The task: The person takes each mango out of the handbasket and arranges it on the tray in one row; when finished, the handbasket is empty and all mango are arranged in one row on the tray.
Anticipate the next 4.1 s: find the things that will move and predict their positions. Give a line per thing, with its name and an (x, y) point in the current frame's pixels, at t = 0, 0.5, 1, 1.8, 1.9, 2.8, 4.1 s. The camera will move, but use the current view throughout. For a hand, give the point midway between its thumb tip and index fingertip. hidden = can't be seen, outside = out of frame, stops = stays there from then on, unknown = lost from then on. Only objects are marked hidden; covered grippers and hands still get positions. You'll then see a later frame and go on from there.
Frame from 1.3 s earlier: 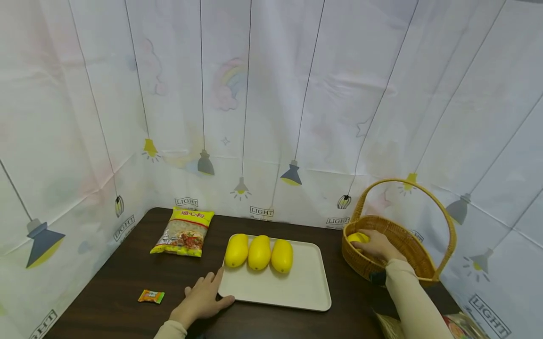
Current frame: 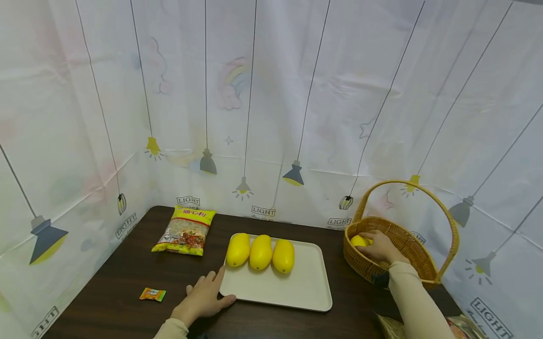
yellow mango: (361, 242) (369, 240) (367, 238) (354, 239) (351, 240) (323, 251) (305, 262)
right hand: (364, 239) (370, 237) (369, 235) (358, 238) (355, 239) (328, 251) (313, 263)

